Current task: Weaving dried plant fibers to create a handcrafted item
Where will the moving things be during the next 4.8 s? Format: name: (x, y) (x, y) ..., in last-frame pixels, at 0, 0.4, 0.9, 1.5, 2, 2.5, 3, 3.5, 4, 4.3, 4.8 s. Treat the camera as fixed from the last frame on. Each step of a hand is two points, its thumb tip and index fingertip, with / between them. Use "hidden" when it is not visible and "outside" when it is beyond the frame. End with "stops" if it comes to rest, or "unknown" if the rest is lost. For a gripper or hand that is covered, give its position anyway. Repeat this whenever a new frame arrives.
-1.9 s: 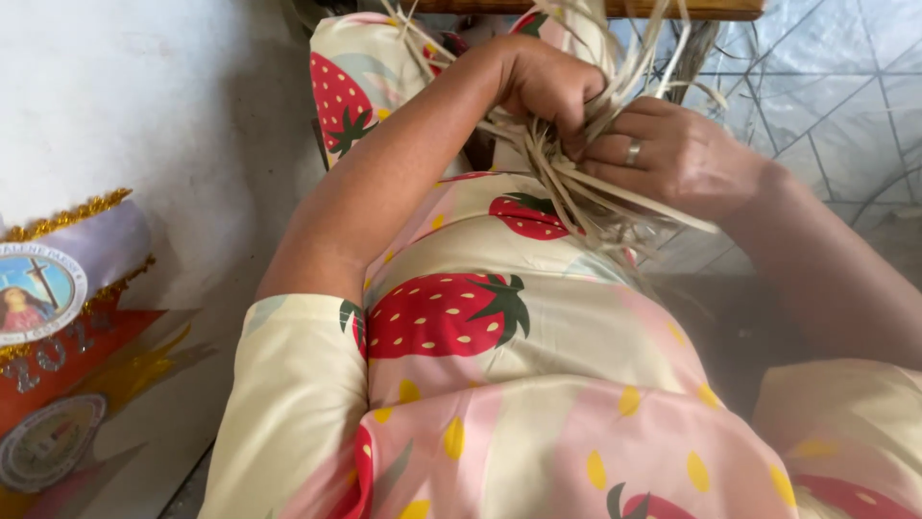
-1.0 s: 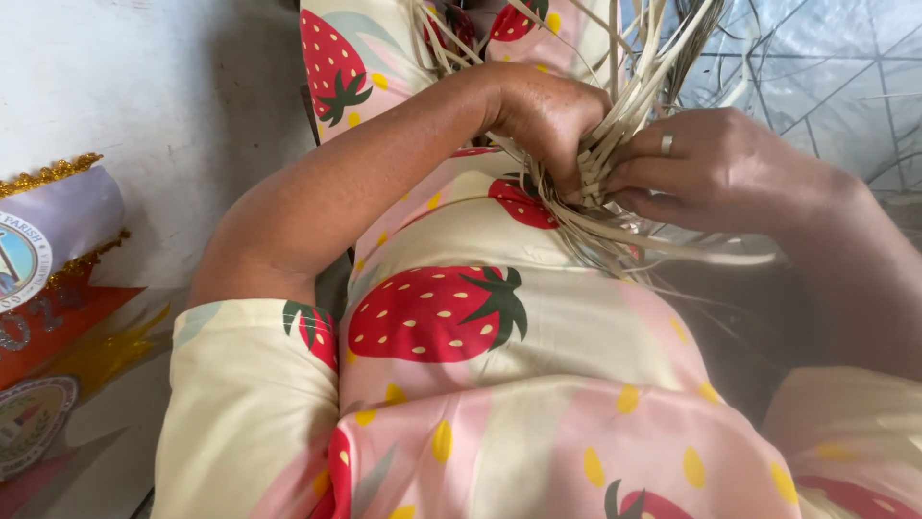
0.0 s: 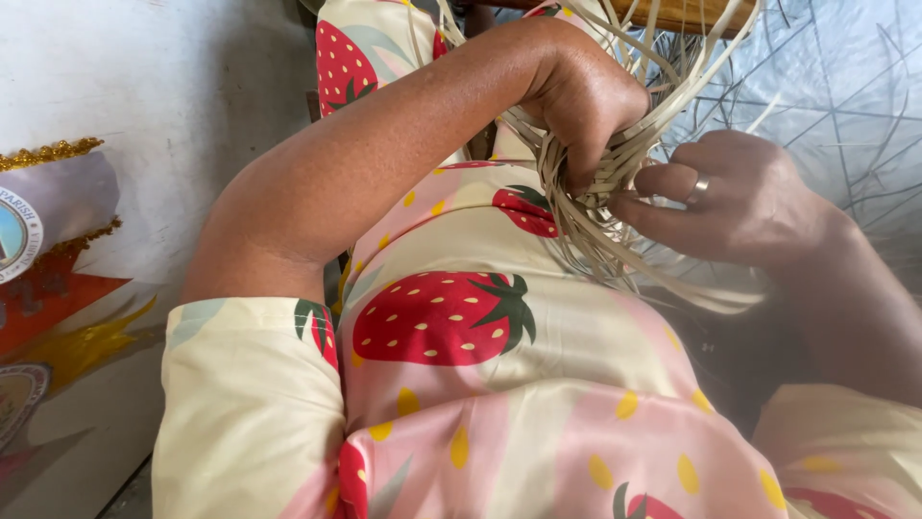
partly woven bundle of dried plant fibers: (602, 187) (596, 186) (608, 176) (607, 175) (609, 177) (584, 182) (583, 197) (584, 204) (575, 207) (579, 205) (596, 183)
left hand: (571, 187)/(595, 176) (568, 184)/(585, 175) (594, 176)/(605, 158) (582, 175)/(586, 151) (593, 184)/(602, 167) (560, 185)/(550, 161) (565, 205)/(554, 185) (565, 212)/(562, 200) (559, 219)/(546, 198) (571, 214)/(543, 197) (575, 183)/(576, 172)
right hand: (651, 191)/(621, 195) (637, 187)/(611, 179) (654, 168)/(630, 158) (655, 171)/(624, 162) (640, 154)/(640, 152) (629, 194)/(607, 178) (613, 198)/(597, 201) (621, 213)/(593, 204) (597, 210)/(602, 198) (597, 203)/(601, 191) (603, 167)/(612, 144)

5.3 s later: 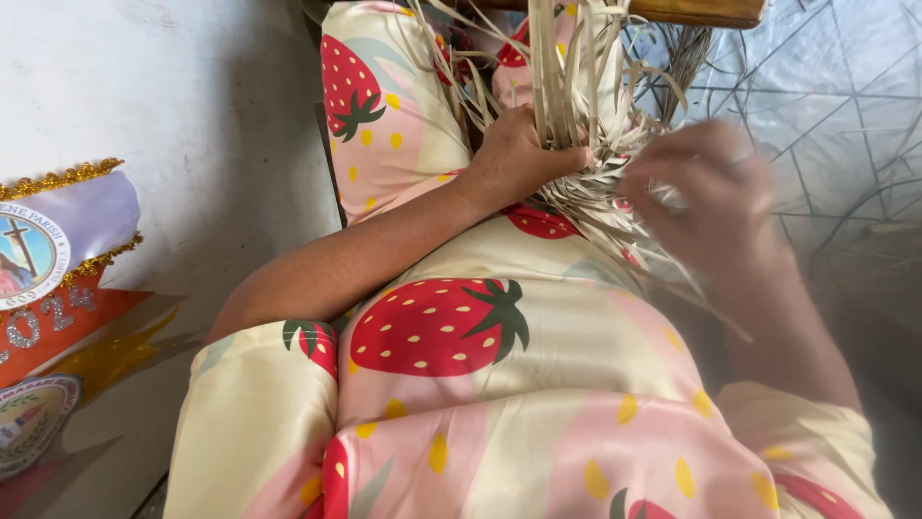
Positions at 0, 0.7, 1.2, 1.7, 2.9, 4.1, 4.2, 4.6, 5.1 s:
partly woven bundle of dried plant fibers: (594, 173) (593, 160) (594, 153) (593, 155) (578, 150) stops
left hand: (582, 160)/(579, 151) (583, 154)/(579, 139) (599, 140)/(566, 140) (578, 118)/(577, 134) (564, 145)/(573, 141) (573, 126)/(553, 140) (573, 127)/(554, 143) (565, 120)/(560, 135) (565, 94)/(551, 135)
right hand: (621, 180)/(635, 181) (622, 124)/(623, 91) (586, 182)/(593, 186) (611, 197)/(593, 176) (579, 167)/(578, 163) (594, 175)/(589, 170) (594, 174)/(590, 170) (588, 171)/(588, 171) (602, 165)/(601, 167)

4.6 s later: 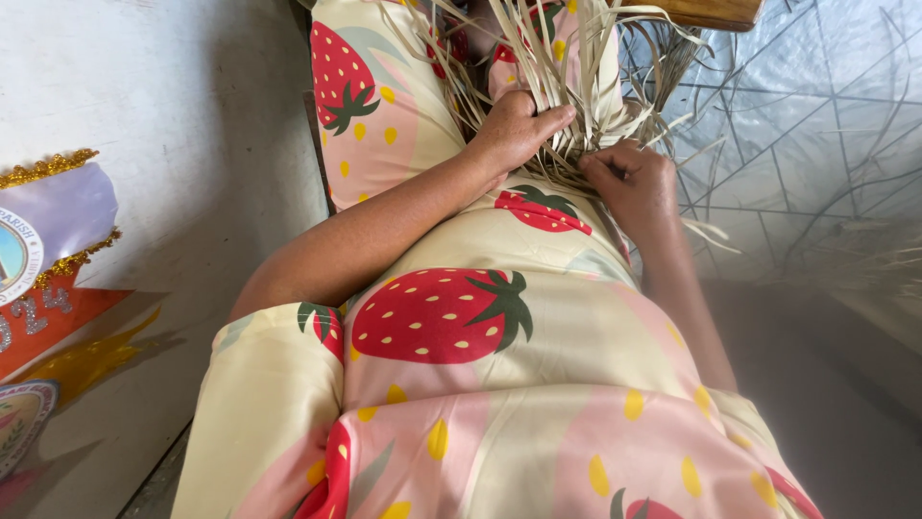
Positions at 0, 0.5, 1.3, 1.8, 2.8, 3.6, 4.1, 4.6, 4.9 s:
partly woven bundle of dried plant fibers: (576, 147) (579, 144) (597, 150) (595, 148) (612, 164) (608, 166) (602, 170) stops
left hand: (567, 113)/(560, 129) (569, 87)/(552, 128) (549, 160)/(549, 150) (576, 193)/(575, 160) (582, 182)/(573, 181) (579, 177)/(584, 175) (576, 178)/(564, 180) (569, 179)/(566, 180) (589, 160)/(595, 152)
right hand: (588, 166)/(588, 165) (602, 160)/(600, 162) (635, 133)/(642, 121) (590, 124)/(597, 92) (616, 187)/(623, 178) (608, 169)/(616, 171) (605, 172)/(613, 171) (606, 175)/(613, 168) (605, 175)/(614, 177)

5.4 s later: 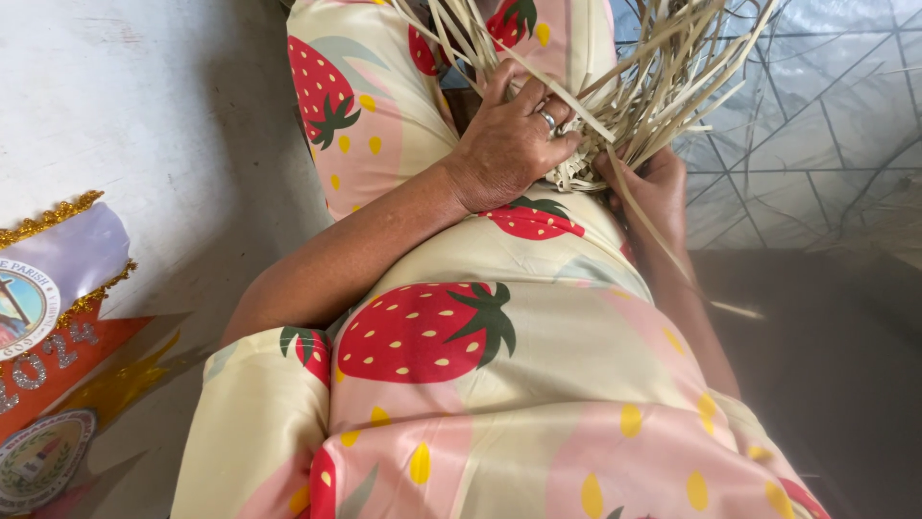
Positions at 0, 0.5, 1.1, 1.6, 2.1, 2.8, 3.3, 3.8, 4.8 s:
partly woven bundle of dried plant fibers: (588, 159) (606, 155) (610, 163) (609, 164) (612, 157) (599, 151) (588, 136) (588, 123) (573, 116)
left hand: (562, 136)/(566, 131) (577, 161)/(581, 161) (578, 182)/(565, 191) (571, 182)/(562, 188) (579, 160)/(599, 157) (567, 176)/(573, 162) (560, 174)/(574, 162) (552, 149)/(572, 117) (551, 136)/(563, 116)
right hand: (601, 158)/(612, 155) (612, 177)/(625, 172) (622, 206)/(637, 204) (623, 206)/(646, 205) (645, 202)/(668, 195) (643, 51)/(666, 46) (587, 65)/(598, 68) (637, 41)/outside (630, 107)/(629, 71)

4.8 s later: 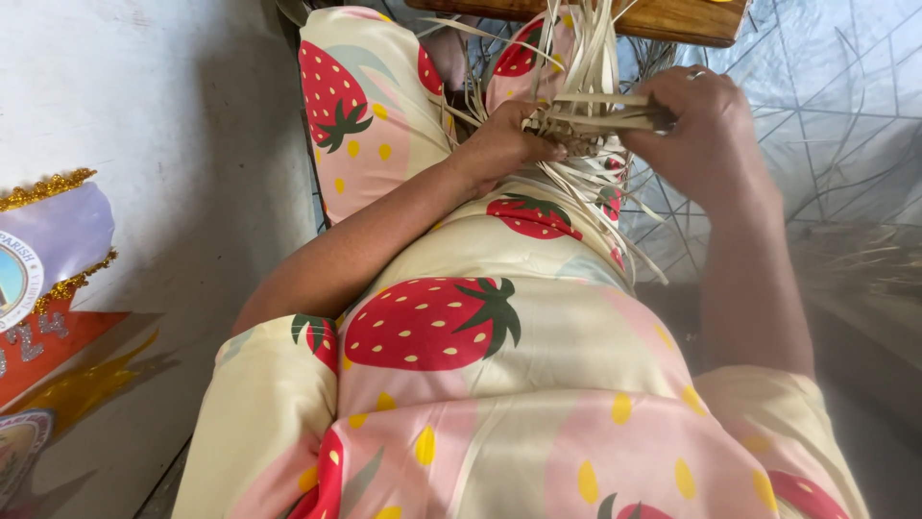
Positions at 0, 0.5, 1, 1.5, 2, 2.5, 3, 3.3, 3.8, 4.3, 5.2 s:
partly woven bundle of dried plant fibers: (579, 138) (572, 120) (570, 130) (590, 115) (605, 143) (596, 144) (590, 151) (590, 158) (590, 163) (595, 162) (597, 172)
left hand: (556, 156)/(567, 139) (549, 132)/(551, 108) (534, 123)/(511, 76) (565, 122)/(545, 116) (571, 151)/(580, 130) (623, 133)/(561, 144) (581, 137)/(591, 123) (585, 134)/(586, 130) (587, 138)/(578, 143) (591, 138)/(577, 144) (585, 164)/(570, 149)
right hand: (634, 132)/(635, 101) (601, 190)/(613, 158) (577, 186)/(589, 181) (574, 162)/(593, 141) (689, 5)/(694, 20) (563, 185)/(588, 178) (622, 133)/(618, 127) (617, 159)/(622, 116) (636, 161)/(626, 143) (640, 176)/(640, 172) (644, 173)/(650, 174)

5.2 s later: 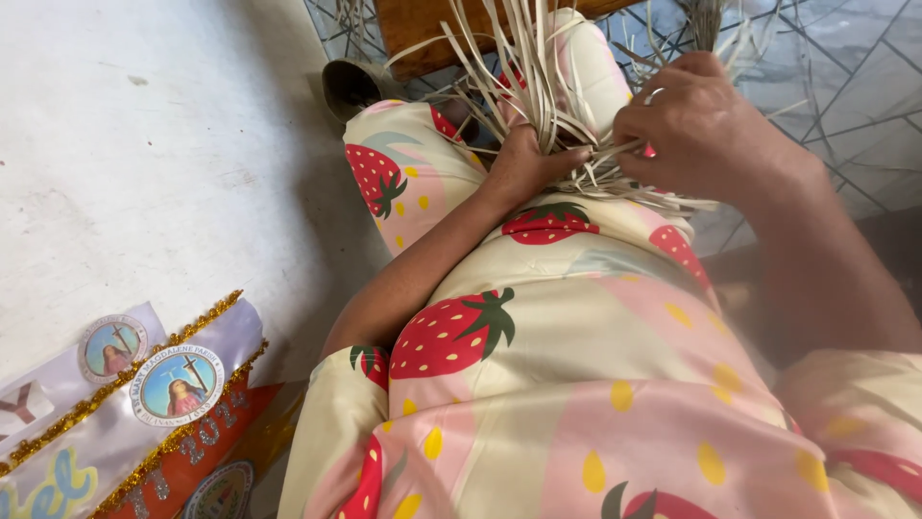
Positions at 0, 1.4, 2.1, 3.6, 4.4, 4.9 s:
partly woven bundle of dried plant fibers: (594, 161) (588, 164) (580, 163) (615, 135) (586, 117) (579, 126)
left hand: (584, 158)/(571, 148) (582, 157)/(580, 138) (215, 71)/(205, 57) (395, 121)/outside (541, 119)/(540, 107) (518, 120)/(526, 114)
right hand: (631, 147)/(641, 144) (567, 219)/(607, 160) (595, 193)/(625, 186) (641, 171)/(667, 172) (607, 164)/(600, 73) (642, 123)/(648, 105)

